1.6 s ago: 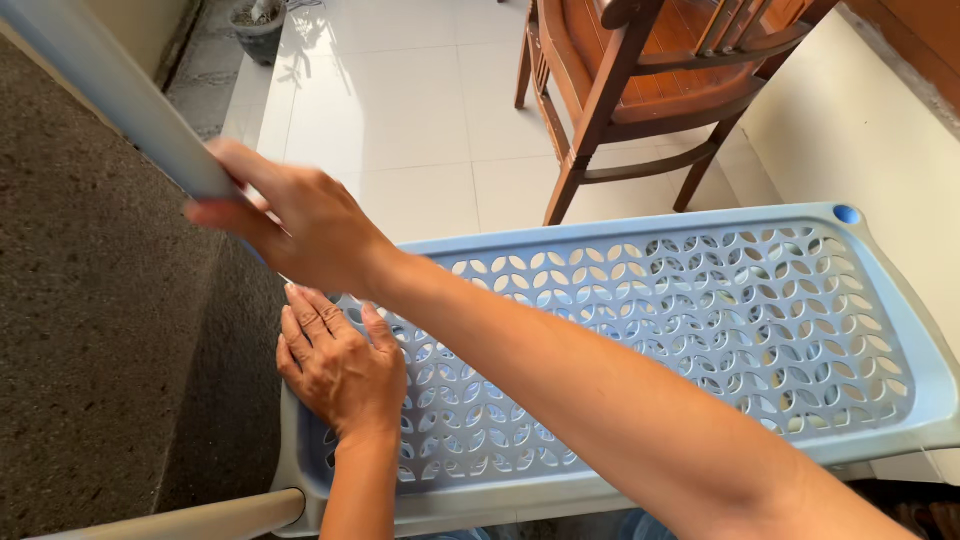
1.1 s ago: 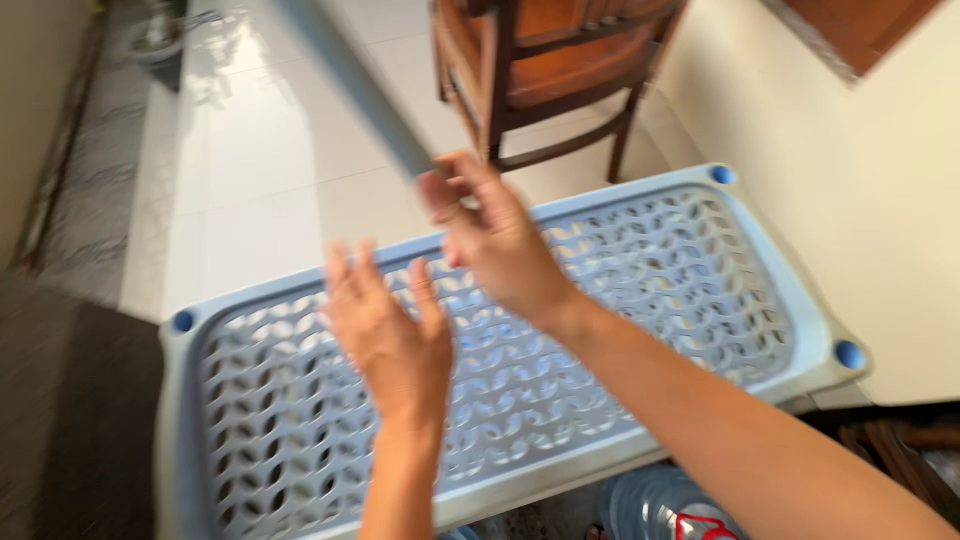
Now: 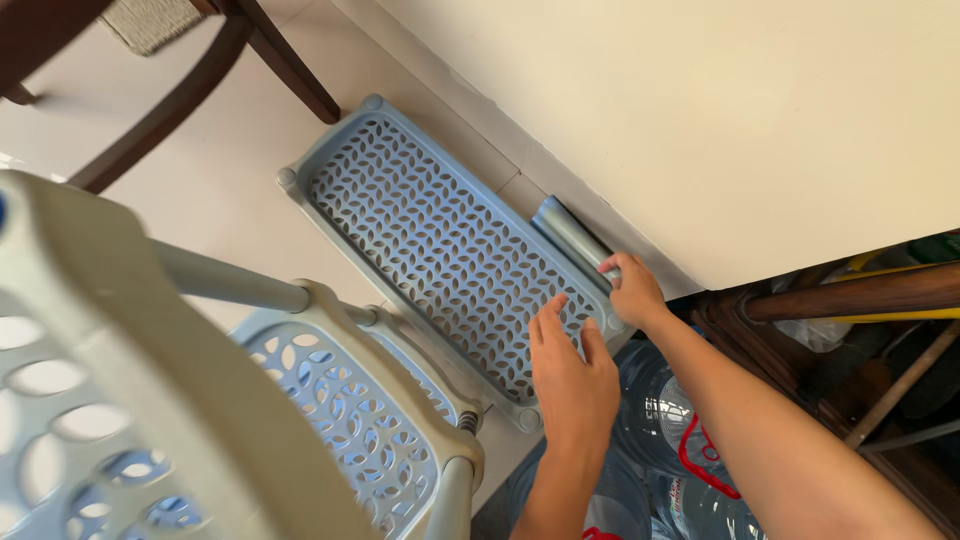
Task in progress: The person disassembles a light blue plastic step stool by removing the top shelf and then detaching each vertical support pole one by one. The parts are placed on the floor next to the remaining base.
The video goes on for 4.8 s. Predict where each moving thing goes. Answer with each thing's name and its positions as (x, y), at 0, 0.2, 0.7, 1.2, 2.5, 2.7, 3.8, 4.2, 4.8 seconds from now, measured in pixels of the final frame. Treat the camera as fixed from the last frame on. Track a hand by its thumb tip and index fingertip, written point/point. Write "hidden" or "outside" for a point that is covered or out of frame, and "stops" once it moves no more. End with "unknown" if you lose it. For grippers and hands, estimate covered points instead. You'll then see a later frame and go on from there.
light blue plastic pole: (585, 245) (585, 242) (582, 212) stops
light blue plastic pole: hidden hidden hidden hidden outside outside hidden (575, 163) (576, 236)
left hand: (589, 323)/(561, 300) (585, 311)/(558, 289) (747, 316)/(658, 214) unknown
right hand: (622, 291)/(606, 275) (624, 292)/(604, 269) (514, 143)/(504, 116) unknown

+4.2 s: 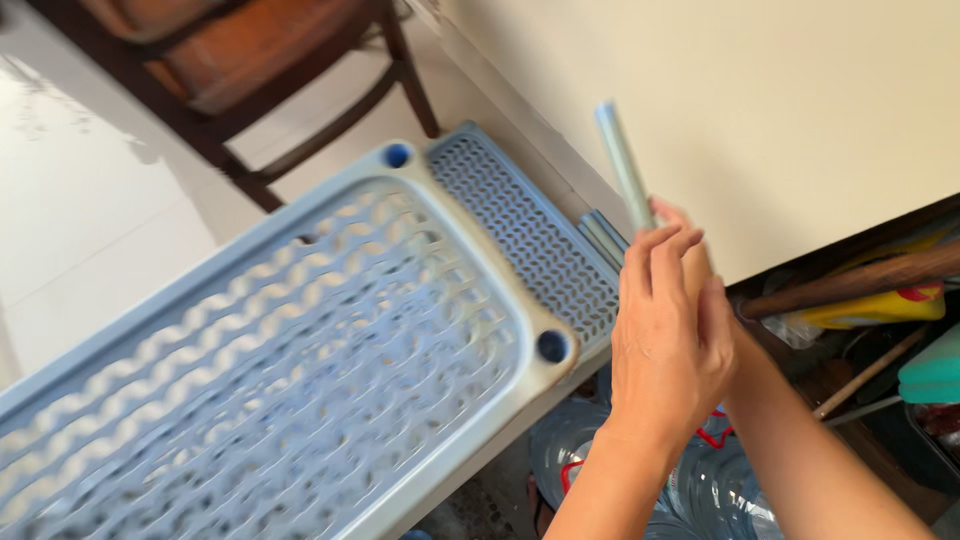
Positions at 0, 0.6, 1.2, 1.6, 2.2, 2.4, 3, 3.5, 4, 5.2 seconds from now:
light blue plastic pole: (630, 183) (616, 261) (610, 259) (626, 251) stops
light blue perforated plastic shelf: (262, 382) (262, 382) (262, 382) (262, 382) (262, 382) (257, 349) (281, 340) (292, 326) (313, 370) (335, 422)
left hand: (711, 291)/(689, 243) (625, 294)/(610, 278) (635, 273)/(618, 260) (727, 222)/(713, 176) (639, 289)/(569, 314) (628, 291)/(569, 306) (619, 317)/(560, 332) (612, 297)/(557, 312) (455, 150)/(383, 129) (425, 175)/(402, 221)
right hand: (654, 240)/(651, 212) (640, 299)/(638, 286) (631, 292)/(629, 280) (602, 292)/(582, 267) (582, 320)/(568, 306) (603, 303)/(573, 285) (592, 302)/(552, 290) (583, 293)/(544, 288) (456, 221)/(440, 188) (414, 246)/(408, 232)

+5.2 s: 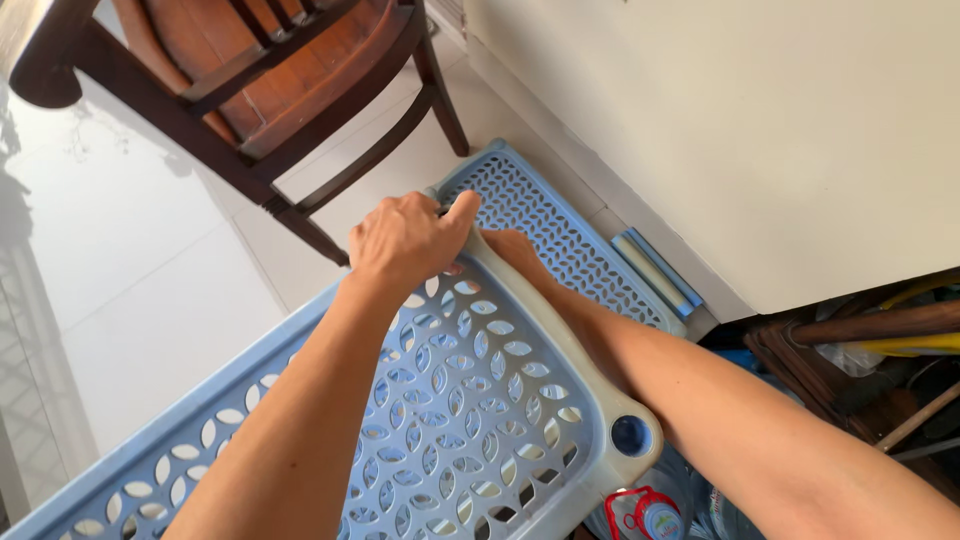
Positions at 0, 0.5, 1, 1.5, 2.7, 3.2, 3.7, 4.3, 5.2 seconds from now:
light blue perforated plastic shelf: (375, 435) (279, 445) (243, 462) (243, 462) (288, 422) (265, 405) (268, 412) (296, 409) (349, 424)
left hand: (467, 202)/(443, 245) (433, 196)/(406, 224) (214, 268)/(193, 253) outside outside outside outside outside outside
right hand: (454, 267)/(447, 251) (444, 276)/(437, 247) (246, 296)/(222, 278) outside outside outside outside outside outside

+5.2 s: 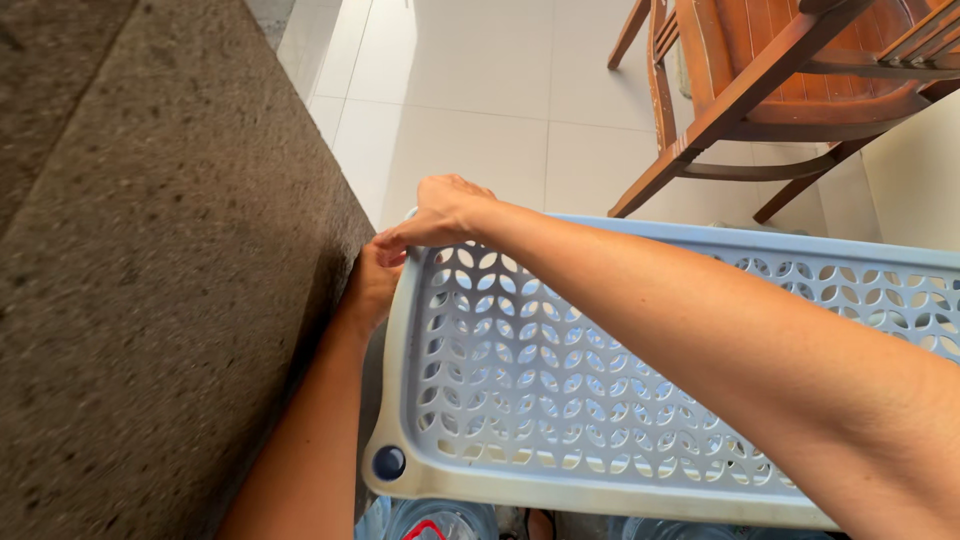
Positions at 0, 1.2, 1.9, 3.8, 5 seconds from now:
light blue perforated plastic shelf: (690, 368) (720, 300) (876, 305) outside (749, 431)
left hand: (430, 262)/(429, 236) (486, 224)/(466, 216) (477, 174)/(433, 154) outside (645, 380)/(633, 388)
right hand: (387, 246)/(440, 236) (442, 177)/(460, 163) (783, 187)/(764, 160) outside (836, 413)/(841, 417)

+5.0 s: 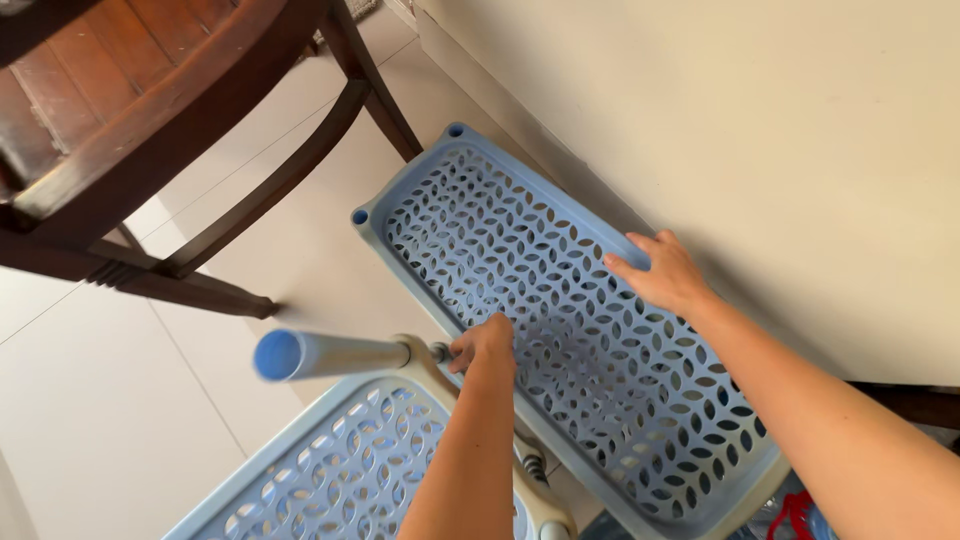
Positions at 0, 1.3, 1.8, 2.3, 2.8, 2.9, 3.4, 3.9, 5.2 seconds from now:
light blue perforated plastic shelf: (570, 330) (544, 296) stops
light blue plastic pole: outside outside outside outside outside outside outside outside (657, 238)
left hand: (458, 352)/(457, 367) (558, 271)/(539, 270) (443, 484)/(471, 437) outside outside outside outside outside (582, 293)/(580, 283)
right hand: (607, 262)/(634, 237) (579, 279)/(594, 252) (401, 431)/(401, 363) outside outside outside outside outside (683, 257)/(682, 249)

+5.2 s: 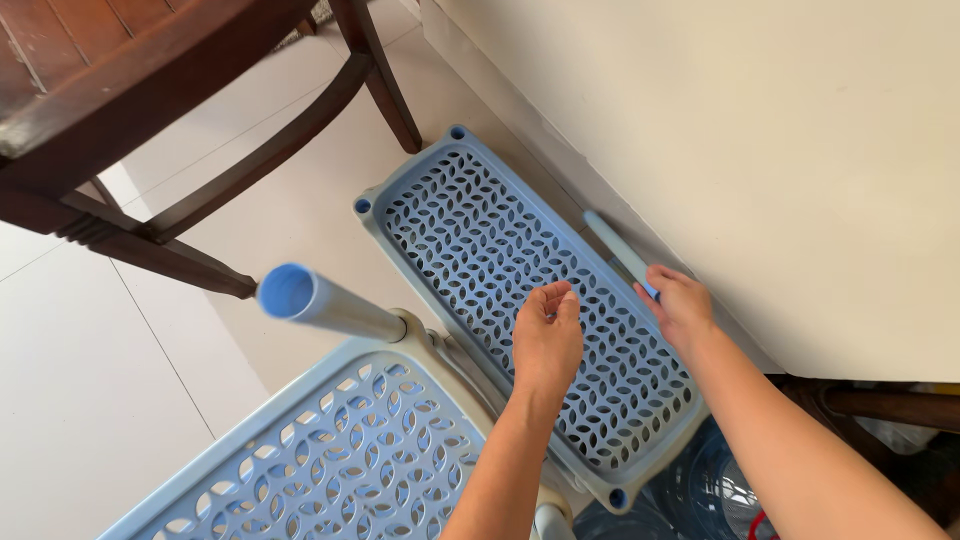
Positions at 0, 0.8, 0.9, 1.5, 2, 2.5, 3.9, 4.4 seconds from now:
light blue plastic pole: (627, 258) (599, 226) stops
light blue plastic pole: (338, 307) (338, 307) (338, 307) (340, 347) (291, 202) (580, 237) (612, 256) (612, 256)
left hand: (567, 301)/(564, 293) (512, 325)/(515, 311) (470, 350)/(454, 339) (433, 373)/(366, 332) (451, 360)/(370, 333) (551, 312)/(517, 272) (555, 480)/(565, 453) (551, 509)/(557, 463)
right hand: (650, 275)/(648, 268) (575, 266)/(571, 243) (523, 286)/(508, 258) (345, 374)/(366, 341) (390, 273)/(404, 252) (595, 266)/(609, 249) outside/(600, 520) outside/(581, 524)

